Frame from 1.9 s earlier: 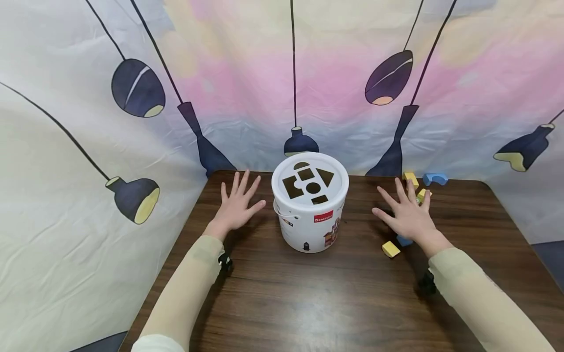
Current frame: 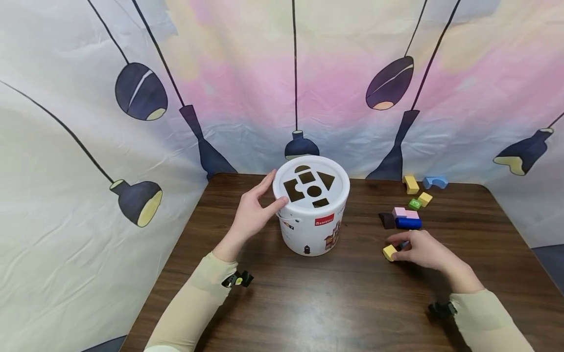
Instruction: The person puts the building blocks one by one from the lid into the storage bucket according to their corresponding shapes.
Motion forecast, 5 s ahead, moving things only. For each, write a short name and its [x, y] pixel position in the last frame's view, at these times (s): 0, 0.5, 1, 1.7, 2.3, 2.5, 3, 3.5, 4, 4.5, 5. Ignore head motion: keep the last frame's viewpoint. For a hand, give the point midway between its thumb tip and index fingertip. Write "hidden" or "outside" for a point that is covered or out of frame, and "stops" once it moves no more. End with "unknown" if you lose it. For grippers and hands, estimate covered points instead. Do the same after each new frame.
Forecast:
yellow half-round block: [389, 252] [391, 253] [390, 250] [387, 210] [345, 163] [325, 162] [305, 163] [302, 165] [301, 171] hidden hidden
right hand: [383, 251] [382, 255] [383, 252] [382, 209] [338, 162] [317, 161] [296, 161] [292, 164] [292, 165] [289, 168] [316, 193]

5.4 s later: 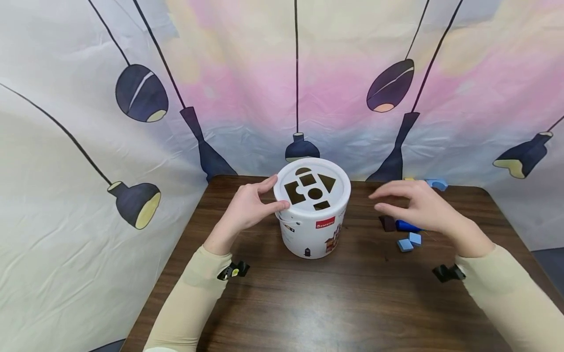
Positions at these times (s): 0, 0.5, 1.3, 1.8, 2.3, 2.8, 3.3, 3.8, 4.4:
light blue rectangular block: [405, 244] [405, 244] [405, 244] [404, 245] [404, 245] [404, 246] [400, 246] [392, 238] [389, 228]
right hand: [368, 205] [390, 227] [394, 246] [395, 247] [396, 249] [394, 250] [390, 250] [384, 241] [382, 230]

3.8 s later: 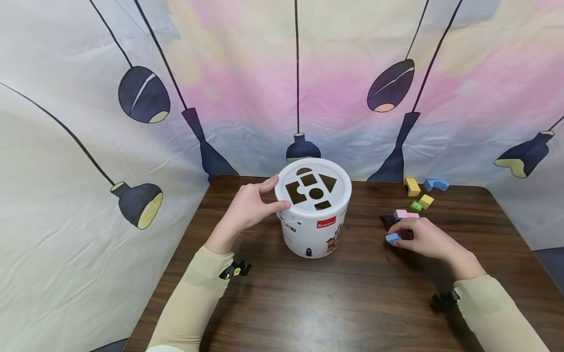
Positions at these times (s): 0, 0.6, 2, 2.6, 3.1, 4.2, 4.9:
light blue rectangular block: [393, 238] [390, 228] [332, 196] [327, 199] [327, 201] hidden hidden
right hand: [386, 240] [383, 230] [326, 197] [322, 199] [321, 201] [318, 203] [331, 191]

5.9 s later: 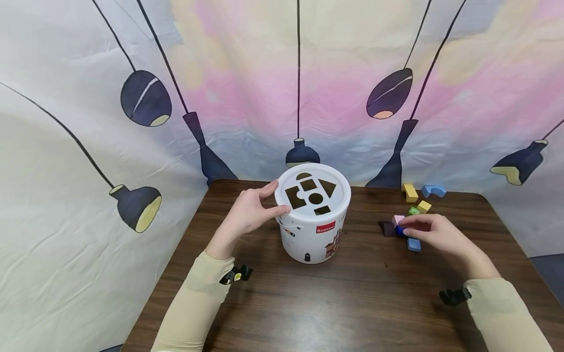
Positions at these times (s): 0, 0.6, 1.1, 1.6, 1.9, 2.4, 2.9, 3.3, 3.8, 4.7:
light blue rectangular block: [414, 244] [414, 244] [414, 244] [414, 244] [414, 244] [417, 246] [417, 246] [419, 247] [418, 241] [392, 217]
right hand: [396, 228] [413, 245] [412, 245] [410, 246] [409, 247] [412, 249] [412, 249] [412, 248] [411, 241] [388, 217]

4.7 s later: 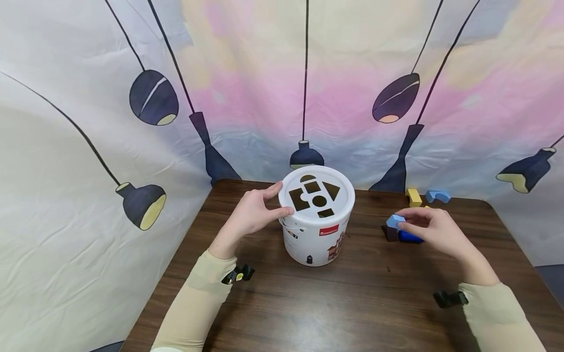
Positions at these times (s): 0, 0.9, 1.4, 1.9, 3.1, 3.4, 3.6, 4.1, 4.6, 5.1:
light blue rectangular block: [396, 221] [362, 198] [340, 200] [328, 208] [325, 213] hidden hidden hidden hidden hidden
right hand: [392, 221] [359, 199] [337, 199] [323, 208] [323, 210] [324, 210] [323, 210] [325, 210] [347, 205] [378, 213]

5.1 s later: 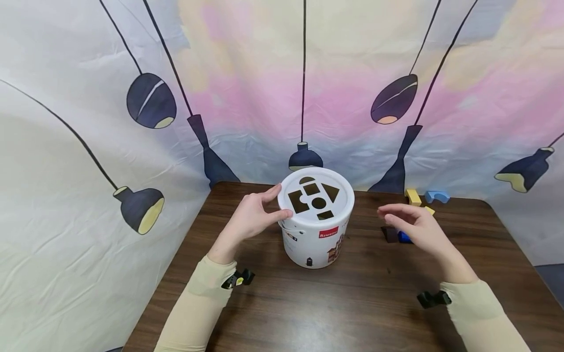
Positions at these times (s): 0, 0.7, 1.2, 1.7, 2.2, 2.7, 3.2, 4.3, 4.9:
dark blue cylinder block: [406, 238] [406, 238] [406, 238] [411, 235] [414, 238] [414, 240] [416, 242] [425, 229] [425, 217]
right hand: [377, 214] [398, 229] [408, 232] [412, 235] [411, 242] [411, 244] [414, 244] [422, 229] [422, 214]

